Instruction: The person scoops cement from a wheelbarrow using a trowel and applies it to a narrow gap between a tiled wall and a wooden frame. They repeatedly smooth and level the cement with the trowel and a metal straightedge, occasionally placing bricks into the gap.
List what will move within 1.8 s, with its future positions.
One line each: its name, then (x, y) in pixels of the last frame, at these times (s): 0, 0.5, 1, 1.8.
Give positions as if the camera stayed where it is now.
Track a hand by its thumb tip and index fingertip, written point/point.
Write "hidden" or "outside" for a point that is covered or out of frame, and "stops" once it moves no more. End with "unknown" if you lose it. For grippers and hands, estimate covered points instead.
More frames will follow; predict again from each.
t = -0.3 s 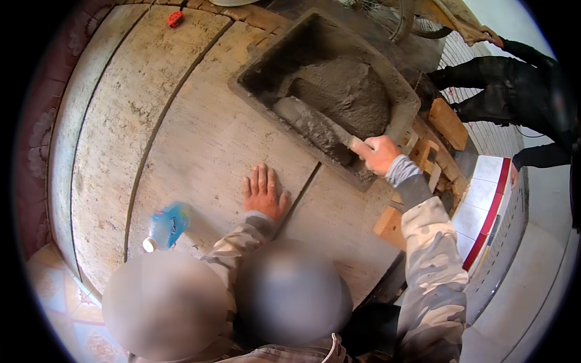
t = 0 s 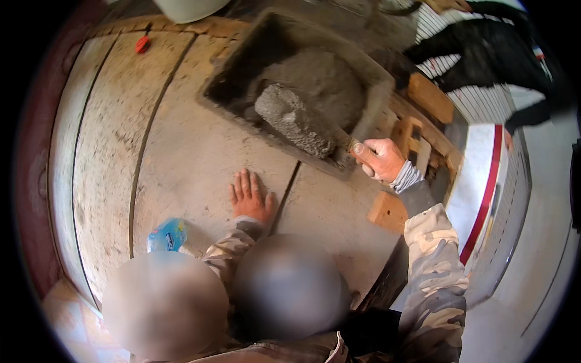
metal trowel with wooden handle: (304, 124) (379, 272) (385, 296) (380, 283)
left hand: (270, 195)/(252, 173) (258, 185)/(243, 168) (396, 351)/(386, 357) (253, 225)/(252, 210)
right hand: (355, 148)/(362, 165) (383, 302)/(379, 306) (381, 312)/(383, 311) (369, 295)/(360, 296)

